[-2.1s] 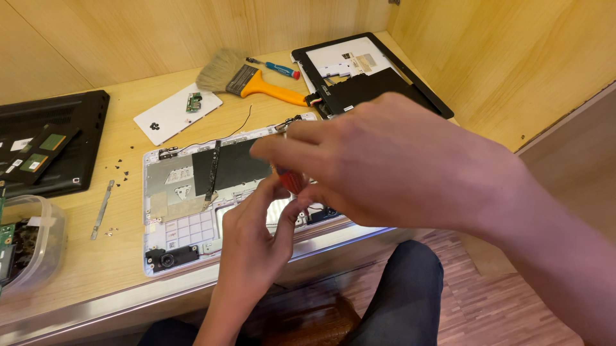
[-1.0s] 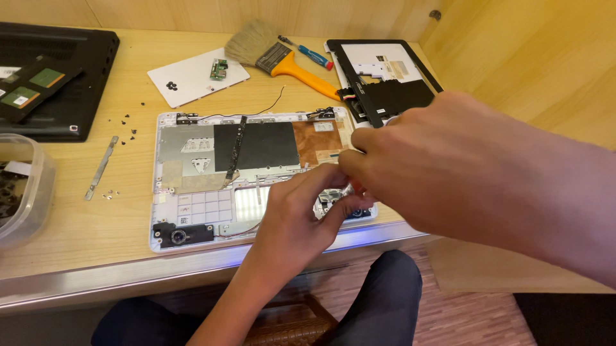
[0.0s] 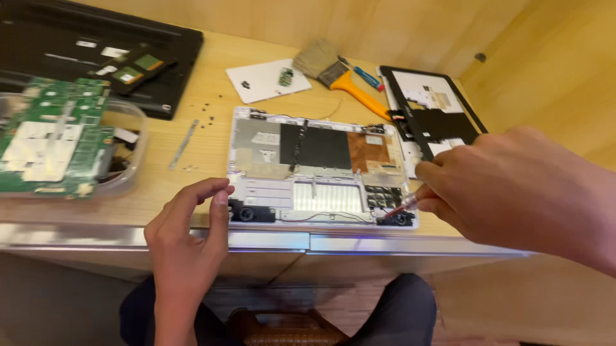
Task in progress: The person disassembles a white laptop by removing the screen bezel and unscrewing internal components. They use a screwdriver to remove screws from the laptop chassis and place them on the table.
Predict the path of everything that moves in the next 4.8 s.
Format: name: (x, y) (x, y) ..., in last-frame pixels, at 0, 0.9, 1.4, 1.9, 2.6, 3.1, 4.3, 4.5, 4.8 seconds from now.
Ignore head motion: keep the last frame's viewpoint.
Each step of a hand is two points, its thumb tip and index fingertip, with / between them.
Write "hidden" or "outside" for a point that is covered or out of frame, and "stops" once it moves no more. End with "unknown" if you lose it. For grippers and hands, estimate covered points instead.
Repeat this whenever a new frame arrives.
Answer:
red-handled screwdriver: (412, 200) (353, 132) (359, 131) (355, 130) (359, 130) (399, 124) (374, 234) (369, 231) (367, 231)
left hand: (218, 193)/(224, 186) (194, 137)/(201, 132) (220, 90)/(229, 91) (239, 85)/(242, 84) (237, 77)/(237, 82) (257, 70)/(251, 74) (315, 173)/(313, 185) (312, 172)/(307, 184) (304, 171)/(304, 182)
right hand: (422, 195)/(460, 195) (351, 155)/(367, 137) (354, 155)/(372, 127) (354, 155)/(366, 128) (358, 154)/(369, 131) (394, 148)/(407, 126) (378, 245)/(379, 229) (373, 244)/(376, 228) (371, 242)/(374, 226)

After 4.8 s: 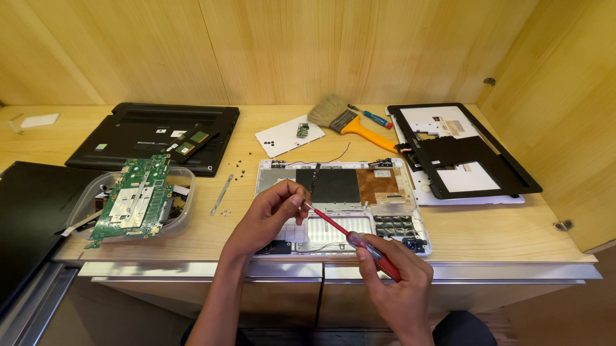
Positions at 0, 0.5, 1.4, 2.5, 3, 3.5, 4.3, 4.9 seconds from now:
red-handled screwdriver: (357, 240) (339, 231) (329, 213) (305, 214) (297, 214) stops
tiny black screw: (304, 202) (289, 201) (285, 235) (274, 239) stops
left hand: (300, 197)/(302, 206) (283, 196)/(285, 203) (269, 248)/(276, 241) (269, 247)/(274, 242) (268, 247)/(278, 238) stops
right hand: (361, 249)/(363, 236) (344, 242)/(348, 225) (330, 216)/(339, 213) (303, 214)/(329, 218) (295, 215)/(324, 219) stops

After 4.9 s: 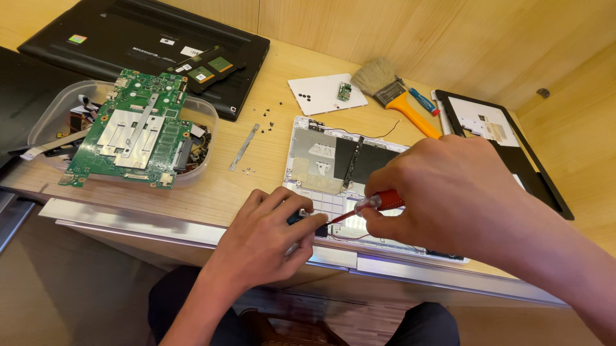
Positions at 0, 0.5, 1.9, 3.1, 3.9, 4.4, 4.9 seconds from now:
red-handled screwdriver: (369, 205) (364, 205) (418, 228) (408, 215) (399, 220) (411, 187) (411, 172)
tiny black screw: (325, 224) (327, 224) (316, 219) (328, 202) (325, 205) (323, 195) (324, 185)
left hand: (305, 232)/(321, 221) (308, 231)/(323, 221) (311, 218)/(320, 215) (322, 201)/(331, 208) (317, 204)/(329, 209) (315, 196)/(325, 197) (315, 189)/(328, 187)
right hand: (367, 204)/(402, 217) (370, 210)/(365, 210) (435, 245)/(413, 218) (427, 222)/(408, 210) (429, 230)/(398, 222) (432, 199)/(456, 167) (445, 164)/(446, 152)

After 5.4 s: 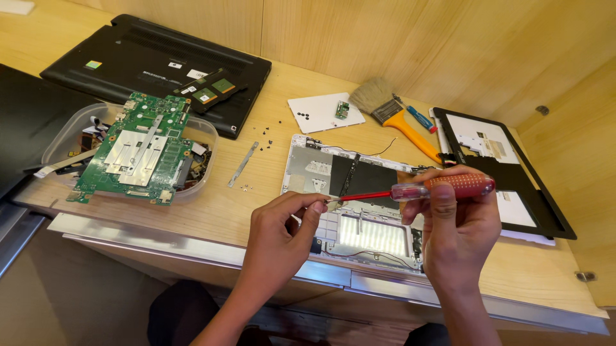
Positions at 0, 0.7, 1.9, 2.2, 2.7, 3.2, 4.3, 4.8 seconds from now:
red-handled screwdriver: (410, 192) (381, 228) (357, 232) (357, 229) (358, 228) (361, 230) (370, 236) (369, 239)
tiny black screw: (327, 201) (319, 241) hidden hidden hidden hidden hidden hidden
left hand: (317, 206)/(329, 206) (307, 235)/(312, 234) (309, 248)/(307, 246) (303, 246)/(307, 247) (303, 247)/(309, 246) (306, 243)/(315, 237) stops
right hand: (440, 183)/(443, 174) (396, 222)/(410, 209) (354, 234)/(372, 213) (352, 229)/(373, 208) (352, 227)/(372, 206) (358, 233)/(377, 213) (372, 241)/(393, 220) (372, 242)/(393, 223)

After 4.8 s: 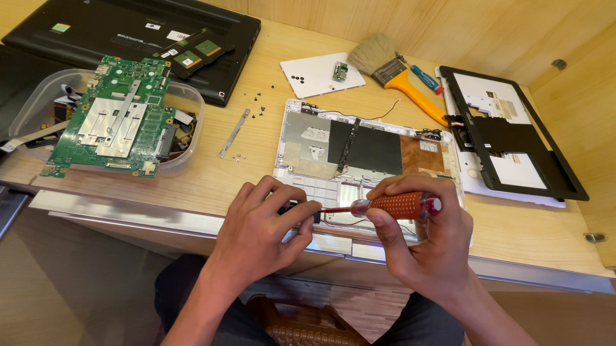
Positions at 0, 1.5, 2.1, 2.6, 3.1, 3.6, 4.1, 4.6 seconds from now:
red-handled screwdriver: (371, 208) (372, 210) (377, 215) (379, 217) (386, 226) (402, 226) (415, 223) (428, 217)
left hand: (304, 215)/(316, 209) (306, 219)/(322, 214) (307, 218)/(315, 214) (305, 217)/(313, 216) (315, 209)/(308, 217) (310, 198)/(311, 210) (312, 203)/(309, 197) (317, 211)/(308, 180)
right hand: (374, 210)/(397, 189) (377, 214)/(400, 195) (384, 222)/(408, 202) (389, 225)/(408, 206) (399, 237)/(420, 217) (424, 232)/(436, 220) (442, 227)/(450, 217) (457, 221)/(467, 212)

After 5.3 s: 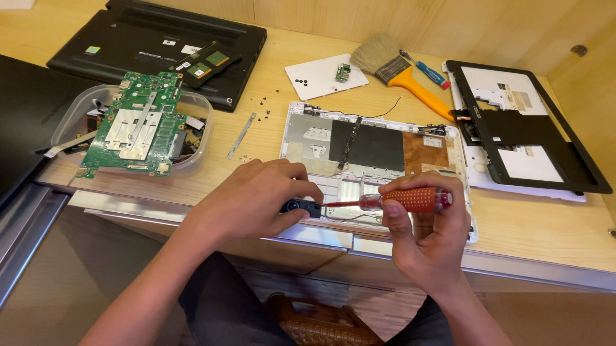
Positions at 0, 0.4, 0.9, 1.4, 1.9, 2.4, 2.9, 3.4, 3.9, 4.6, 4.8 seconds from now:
red-handled screwdriver: (378, 202) (373, 203) (371, 201) (356, 185) (351, 170) (332, 173) (352, 186) (356, 188) (374, 179) (422, 181) (431, 175)
left hand: (305, 216)/(316, 202) (305, 215)/(318, 203) (305, 215)/(316, 204) (304, 215)/(314, 206) (331, 199)/(327, 191) (334, 200)/(328, 189) (333, 203)/(329, 197) (310, 210)/(317, 206) (316, 202)/(320, 206) (318, 199)/(319, 204) (322, 203)/(324, 201)
right hand: (387, 205)/(408, 186) (383, 205)/(404, 186) (379, 203)/(398, 184) (349, 181)/(375, 166) (324, 169)/(361, 140) (324, 165)/(355, 156) (385, 184)/(393, 186) (368, 189)/(413, 189) (397, 182)/(433, 181) (449, 194)/(451, 190) (449, 195)/(443, 186)

